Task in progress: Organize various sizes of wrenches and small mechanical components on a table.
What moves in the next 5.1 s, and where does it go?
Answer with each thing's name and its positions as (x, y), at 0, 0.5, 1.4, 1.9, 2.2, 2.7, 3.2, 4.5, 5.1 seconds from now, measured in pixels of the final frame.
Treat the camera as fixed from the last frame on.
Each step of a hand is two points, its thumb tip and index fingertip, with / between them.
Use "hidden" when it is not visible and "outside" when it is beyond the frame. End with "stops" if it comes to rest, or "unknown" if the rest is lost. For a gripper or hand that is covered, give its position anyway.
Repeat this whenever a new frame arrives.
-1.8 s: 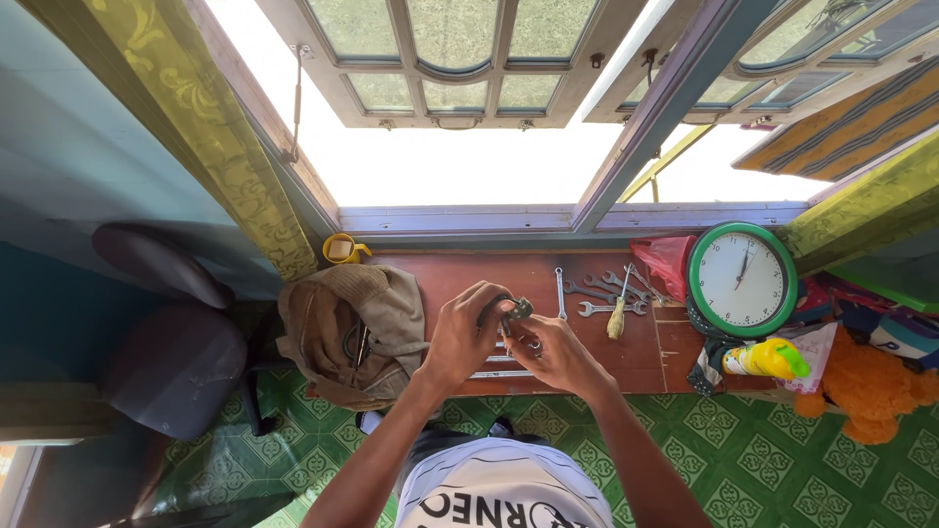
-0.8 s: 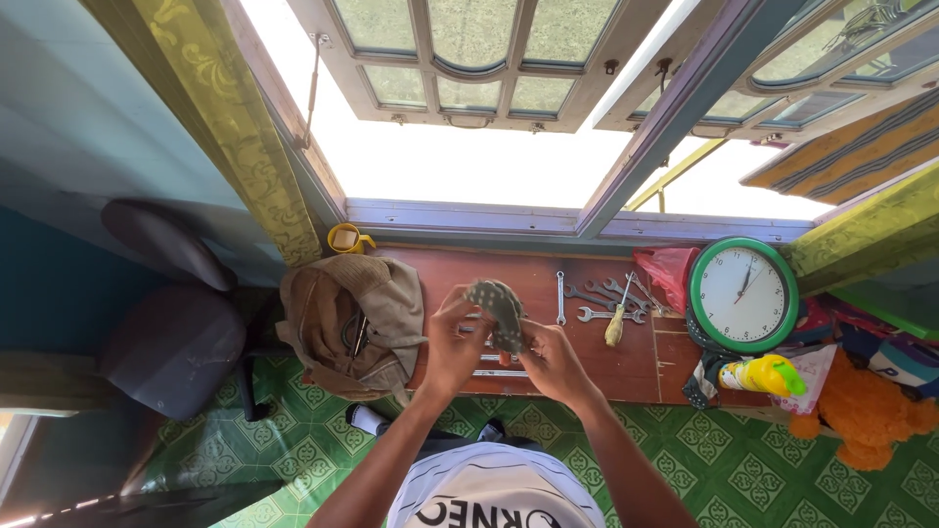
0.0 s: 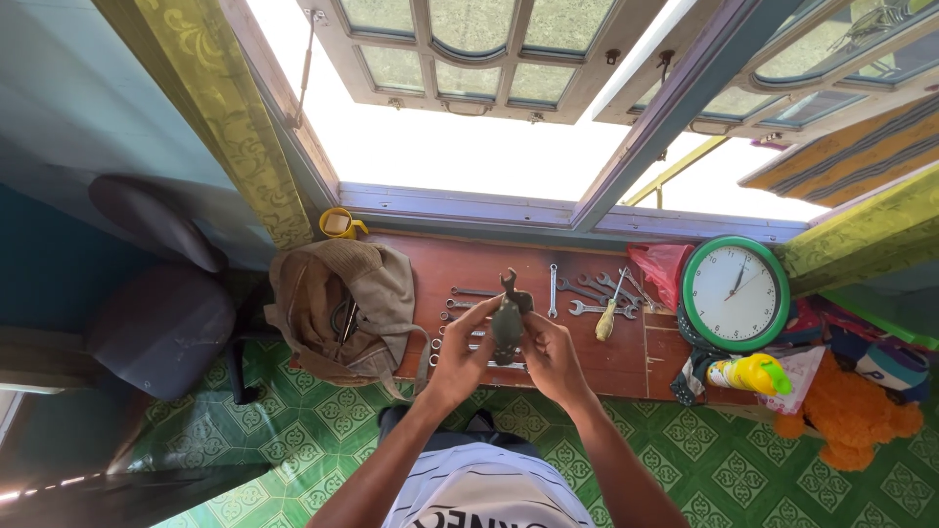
dark green dotted rag: (508, 323) (487, 315) (433, 296) (449, 299) (449, 296) (505, 275) (501, 258) (432, 280) (445, 284)
dark open-end wrench: (509, 301) (495, 338) (442, 322) (445, 297) (445, 281) (497, 244) (507, 237) (440, 294) (448, 272)
left hand: (494, 333)/(505, 295) (476, 314)/(489, 286) (420, 291)/(438, 266) (436, 298)/(452, 269) (455, 304)/(464, 270) (503, 271)/(519, 247) (492, 249)/(520, 223) (426, 277)/(426, 259) (450, 287)/(453, 268)
right hand: (513, 330)/(503, 328) (493, 348)/(483, 348) (446, 341)/(430, 339) (452, 325)/(443, 324) (458, 313)/(449, 321) (516, 281)/(505, 291) (528, 262)/(518, 276) (450, 312)/(446, 335) (461, 299)/(447, 305)

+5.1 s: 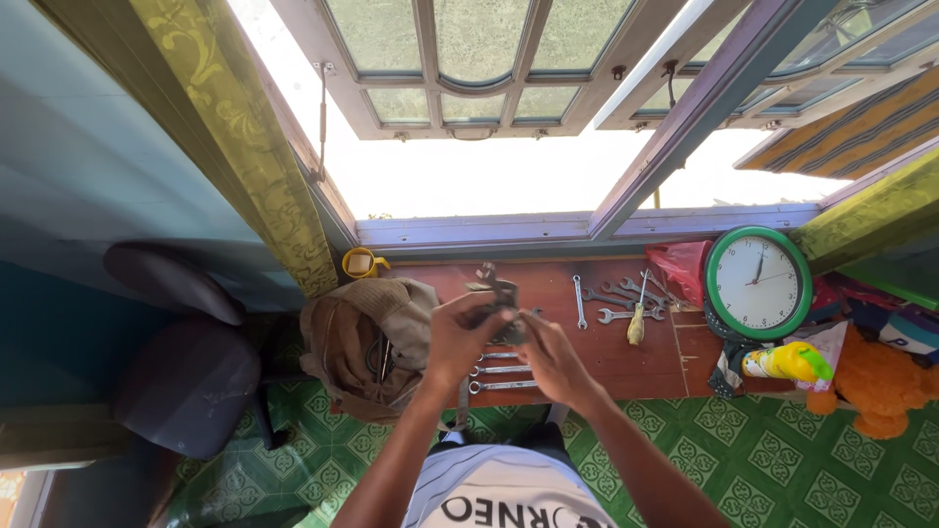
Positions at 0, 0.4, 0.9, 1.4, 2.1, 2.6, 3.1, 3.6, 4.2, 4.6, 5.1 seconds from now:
dark green dotted rag: (500, 312) (487, 297) (489, 340) (509, 346) (498, 352) (481, 333) (482, 328) (473, 336) (500, 352) (519, 361) (566, 345)
dark open-end wrench: (502, 301) (500, 314) (509, 304) (520, 296) (506, 308) (521, 304) (525, 297) (509, 299) (510, 313) (520, 322) (572, 303)
left hand: (506, 315)/(505, 295) (488, 291)/(490, 277) (502, 322)/(499, 329) (510, 324)/(500, 337) (495, 336)/(487, 355) (488, 321)/(487, 320) (496, 325)/(490, 315) (490, 327)/(480, 329) (491, 340)/(490, 343) (509, 350)/(513, 352) (559, 337)/(550, 347)
right hand: (519, 325)/(503, 333) (509, 331)/(503, 343) (528, 313)/(521, 288) (528, 301)/(536, 284) (504, 310)/(502, 299) (528, 299)/(521, 292) (525, 299)/(530, 288) (510, 304)/(514, 293) (507, 320)/(511, 307) (517, 330)/(518, 319) (567, 312)/(573, 298)

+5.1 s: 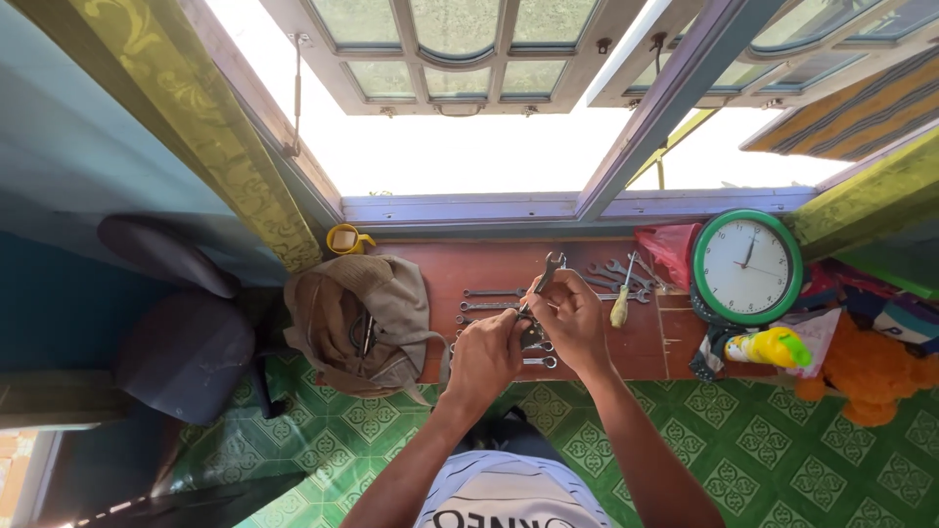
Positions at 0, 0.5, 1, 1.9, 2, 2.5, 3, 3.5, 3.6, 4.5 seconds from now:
dark green dotted rag: (528, 331) (547, 341) (517, 331) (474, 323) (473, 323) (520, 340) (550, 340) (535, 317) (530, 312) (506, 294)
dark open-end wrench: (537, 289) (551, 300) (553, 294) (503, 301) (502, 303) (527, 316) (540, 324) (554, 337) (552, 335) (544, 319)
left hand: (522, 323)/(512, 332) (540, 333)/(538, 325) (520, 334)/(516, 316) (493, 325)/(490, 306) (492, 325)/(492, 304) (517, 337)/(520, 301) (542, 328)/(519, 282) (523, 309)/(522, 290) (525, 312)/(521, 283) (495, 290)/(502, 268)
right hand: (532, 298)/(539, 283) (548, 310)/(543, 302) (544, 300)/(542, 289) (496, 310)/(495, 301) (494, 311)/(494, 302) (526, 325)/(518, 300) (593, 341)/(562, 316) (568, 355)/(550, 361) (564, 347)/(546, 355) (571, 337)/(544, 333)

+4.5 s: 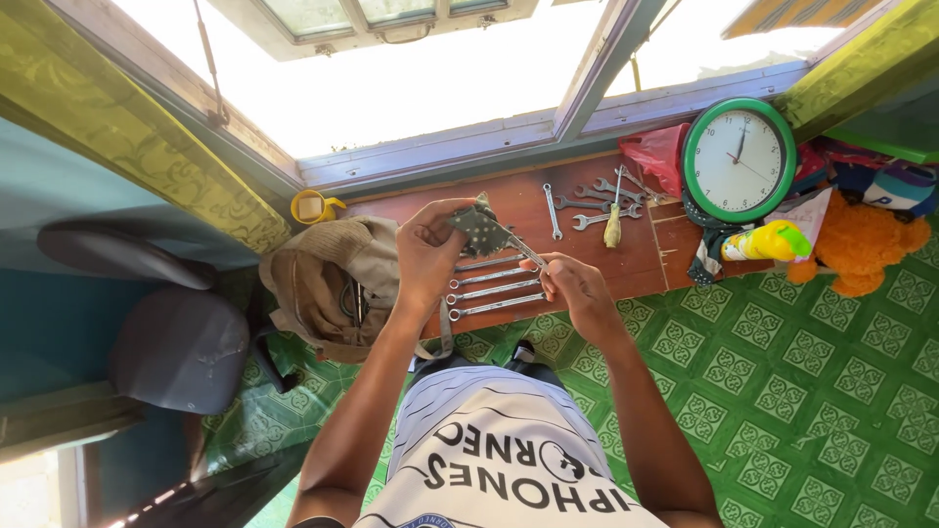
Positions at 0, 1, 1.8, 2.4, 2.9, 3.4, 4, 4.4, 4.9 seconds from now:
dark green dotted rag: (480, 230) (512, 254) (486, 248) (511, 243) (510, 247) (513, 235) (471, 252) (426, 259) (441, 270)
dark open-end wrench: (524, 249) (546, 271) (531, 259) (533, 259) (533, 268) (537, 263) (489, 272) (458, 287) (467, 302)
left hand: (468, 227)/(472, 202) (504, 256)/(510, 231) (481, 246)/(477, 231) (504, 265)/(504, 228) (510, 253)/(495, 231) (511, 238)/(498, 219) (465, 251)/(459, 235) (421, 262)/(415, 242) (439, 270)/(432, 250)
right hand: (553, 263)/(525, 264) (559, 282)/(546, 286) (568, 267)/(555, 280) (552, 265)/(539, 278) (544, 277)/(526, 286) (550, 277)/(534, 283) (495, 281)/(480, 289) (469, 300)/(457, 309) (475, 318)/(465, 326)

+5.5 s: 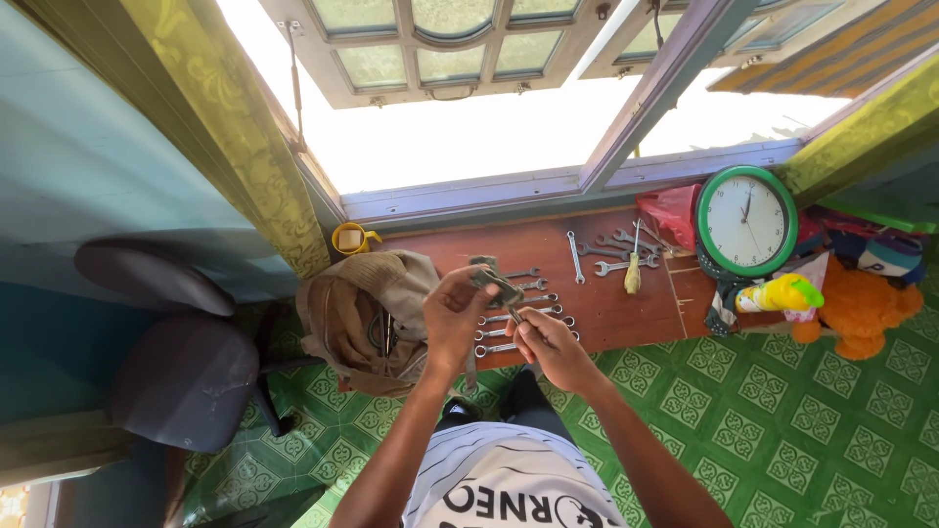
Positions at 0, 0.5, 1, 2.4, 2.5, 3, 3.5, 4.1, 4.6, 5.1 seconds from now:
dark green dotted rag: (496, 286) (499, 264) (513, 278) (521, 278) (521, 279) (528, 280) (525, 288) (511, 295) (529, 293) (579, 283)
dark open-end wrench: (515, 315) (522, 291) (532, 309) (540, 297) (541, 299) (541, 307) (539, 312) (527, 321) (540, 322) (586, 313)
left hand: (492, 288)/(487, 270) (494, 265)/(487, 243) (511, 285)/(506, 256) (512, 279)/(506, 256) (511, 279)/(505, 256) (520, 280)/(510, 256) (516, 293)/(509, 273) (503, 300)/(495, 278) (521, 296)/(513, 275) (571, 288)/(563, 268)
right hand: (520, 324)/(509, 334) (530, 302)/(525, 316) (540, 313)/(556, 337) (538, 300)/(537, 301) (537, 302)/(529, 289) (531, 302)/(525, 316) (528, 310)/(520, 324) (524, 327)/(519, 341) (540, 331)/(531, 344) (586, 319)/(576, 331)

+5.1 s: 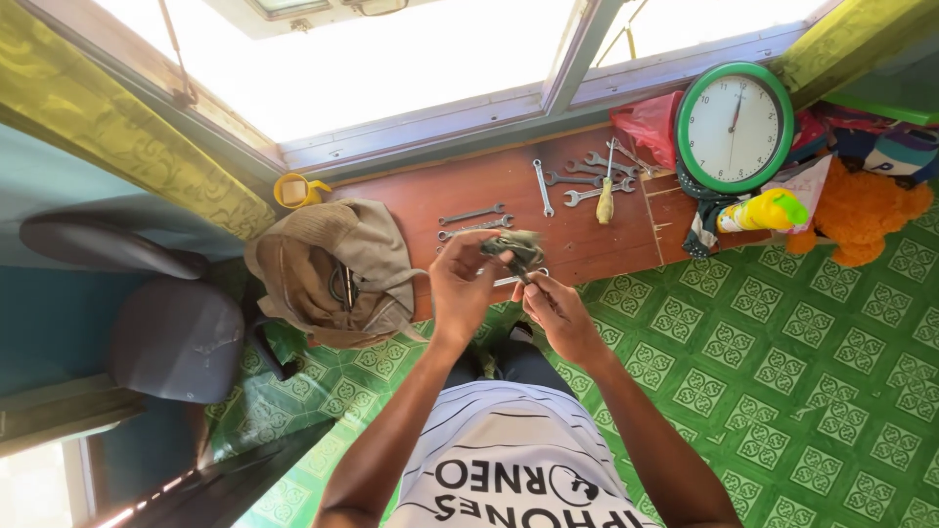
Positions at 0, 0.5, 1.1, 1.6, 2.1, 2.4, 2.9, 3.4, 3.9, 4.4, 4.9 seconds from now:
dark green dotted rag: (515, 251) (536, 250) (558, 253) (585, 248) (587, 249) (568, 260) (584, 282) (582, 282) (581, 283) (586, 257) (596, 258)
dark open-end wrench: (528, 280) (548, 278) (564, 276) (581, 271) (585, 272) (562, 234) (611, 256) (629, 244) (611, 250) (597, 277) (596, 277)
left hand: (506, 257)/(497, 234) (527, 255)/(521, 238) (548, 252)/(549, 236) (579, 252)/(581, 241) (584, 252)/(585, 240) (568, 248)/(576, 249) (599, 278)/(586, 288) (579, 268)/(587, 261) (577, 285)/(582, 271) (562, 262)/(579, 227) (601, 259)/(591, 227)
right hand: (527, 288)/(518, 300) (549, 284)/(537, 298) (573, 290)/(564, 305) (583, 283)/(572, 298) (590, 278)/(578, 296) (607, 270)/(584, 281) (638, 229)/(616, 234) (624, 248)/(623, 234) (600, 264)/(598, 248) (596, 268)/(585, 270) (592, 295)/(589, 278)

